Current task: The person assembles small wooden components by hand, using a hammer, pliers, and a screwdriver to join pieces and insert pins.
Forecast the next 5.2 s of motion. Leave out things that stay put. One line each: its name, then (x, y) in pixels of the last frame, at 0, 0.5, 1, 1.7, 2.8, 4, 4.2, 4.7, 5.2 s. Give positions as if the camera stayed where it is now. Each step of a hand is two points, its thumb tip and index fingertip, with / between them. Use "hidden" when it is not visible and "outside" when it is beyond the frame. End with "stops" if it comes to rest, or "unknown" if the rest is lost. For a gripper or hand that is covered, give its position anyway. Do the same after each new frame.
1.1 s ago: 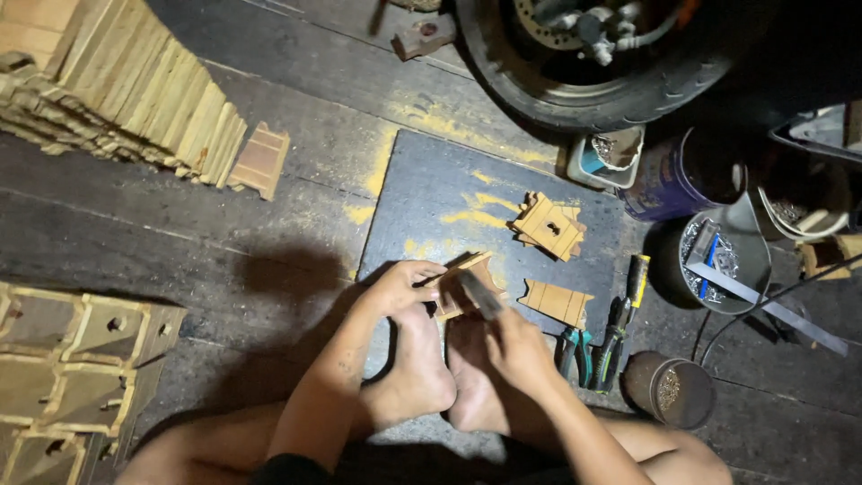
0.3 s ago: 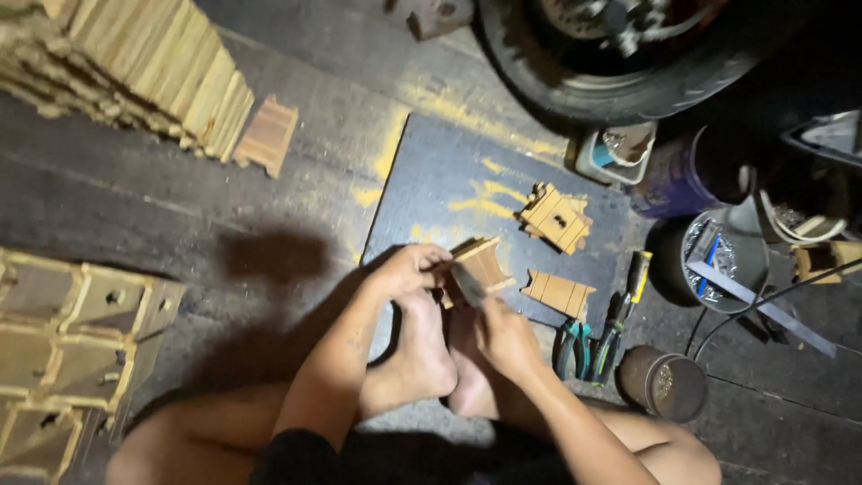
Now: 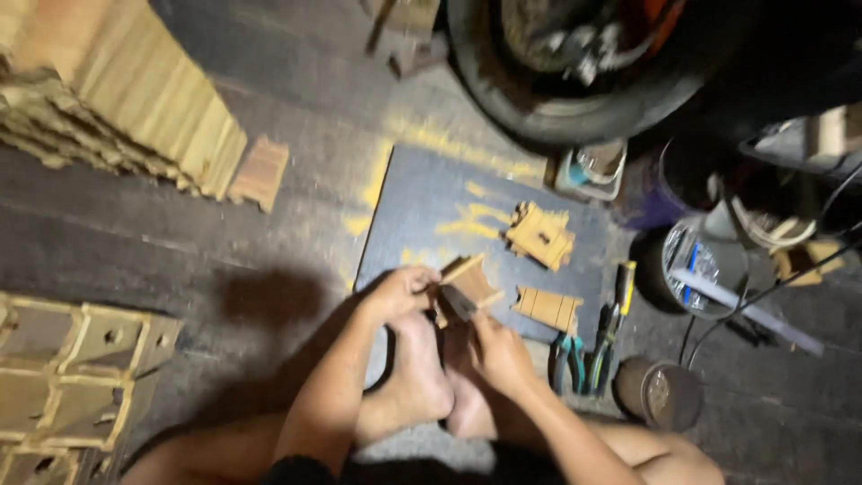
small wooden box assembly: (465, 287) (470, 285) (471, 279) (462, 281) (466, 281) (480, 256) (482, 258) (484, 262) (481, 241)
red-handled claw hammer: (463, 309) (542, 383) (558, 367) (532, 335) (535, 337) (514, 312) (525, 317) (505, 316) (559, 355)
left hand: (440, 303)/(442, 278) (468, 322)/(462, 260) (445, 307)/(466, 262) (448, 310)/(453, 258) (448, 309)/(454, 261) (488, 256)/(469, 236) (487, 254)/(468, 237) (491, 260)/(471, 241) (485, 238)/(493, 221)
right hand: (468, 345)/(469, 321) (529, 403)/(541, 380) (542, 384)/(568, 352) (525, 340)/(545, 312) (531, 354)/(548, 318) (504, 344)/(514, 344) (507, 337)/(510, 344) (495, 338)/(506, 334) (542, 372)/(567, 338)

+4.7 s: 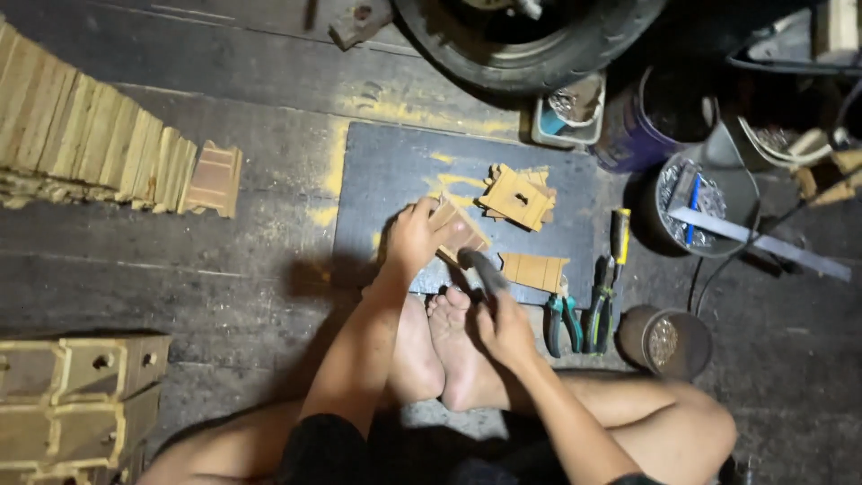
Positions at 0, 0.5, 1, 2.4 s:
small wooden box assembly: (454, 230) (438, 212) (456, 230) (438, 224)
red-handled claw hammer: (485, 282) (538, 317) (524, 299) (543, 304)
left hand: (459, 227)/(438, 209) (441, 208)/(447, 188) (459, 271)/(429, 185) (473, 257)/(444, 174)
right hand: (476, 306)/(489, 300) (522, 336)/(545, 298) (514, 326)/(523, 289) (526, 325)/(546, 286)

